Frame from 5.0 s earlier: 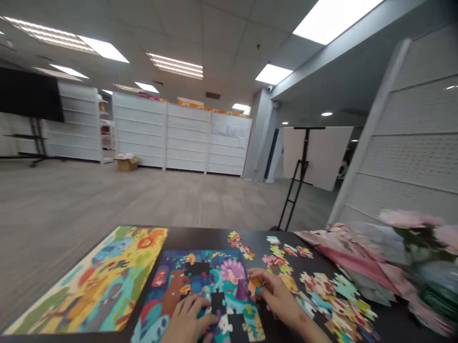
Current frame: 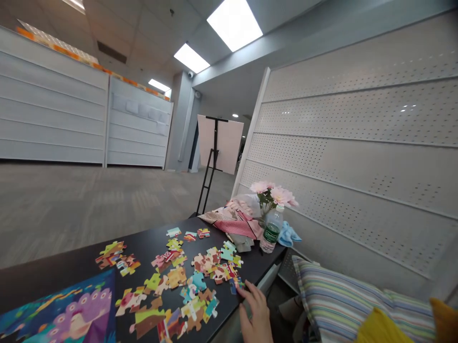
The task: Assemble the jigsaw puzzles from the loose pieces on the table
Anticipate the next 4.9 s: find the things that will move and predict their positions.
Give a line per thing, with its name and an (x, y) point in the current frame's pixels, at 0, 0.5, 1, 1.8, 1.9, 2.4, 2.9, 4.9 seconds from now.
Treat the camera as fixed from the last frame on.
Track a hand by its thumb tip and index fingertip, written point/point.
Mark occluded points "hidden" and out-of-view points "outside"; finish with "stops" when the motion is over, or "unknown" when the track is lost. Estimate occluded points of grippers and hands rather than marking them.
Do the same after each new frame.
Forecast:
dark blue puzzle piece: (237, 286) (222, 300) (167, 313) outside outside hidden hidden hidden
right hand: (245, 303)/(237, 289) (236, 316)/(226, 304) unknown

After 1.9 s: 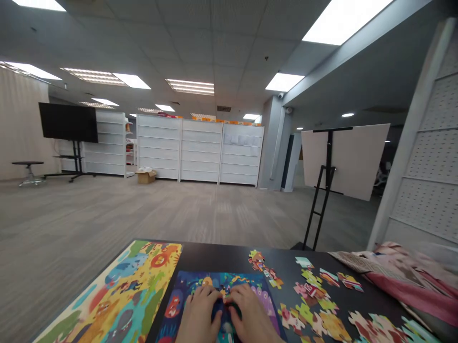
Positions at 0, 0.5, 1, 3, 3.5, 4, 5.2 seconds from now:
turquoise puzzle piece: outside outside outside outside outside outside (239, 334)
left hand: (214, 315)/(223, 300) (218, 310)/(228, 296) (224, 319)/(228, 294) unknown
right hand: (235, 309)/(224, 307) (233, 306)/(224, 311) (246, 306)/(230, 299) unknown

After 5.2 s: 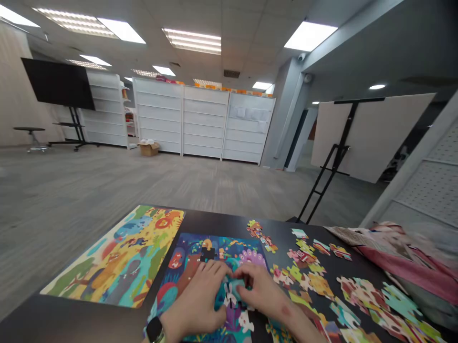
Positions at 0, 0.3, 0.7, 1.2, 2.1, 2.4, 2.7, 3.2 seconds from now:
turquoise puzzle piece: (235, 285) (234, 285) (237, 291) (245, 302) stops
left hand: (218, 312)/(234, 281) (217, 310)/(232, 296) (227, 302)/(232, 300) (227, 296)/(233, 301) (238, 318)/(242, 303) (233, 325)/(236, 309) outside/(239, 314) outside/(246, 323)
right hand: (240, 289)/(232, 284) (237, 291)/(233, 290) (244, 291)/(238, 293) (275, 298)/(265, 301) (276, 301)/(264, 302) (272, 317)/(258, 302) (260, 338)/(258, 316) (271, 342)/(268, 327)

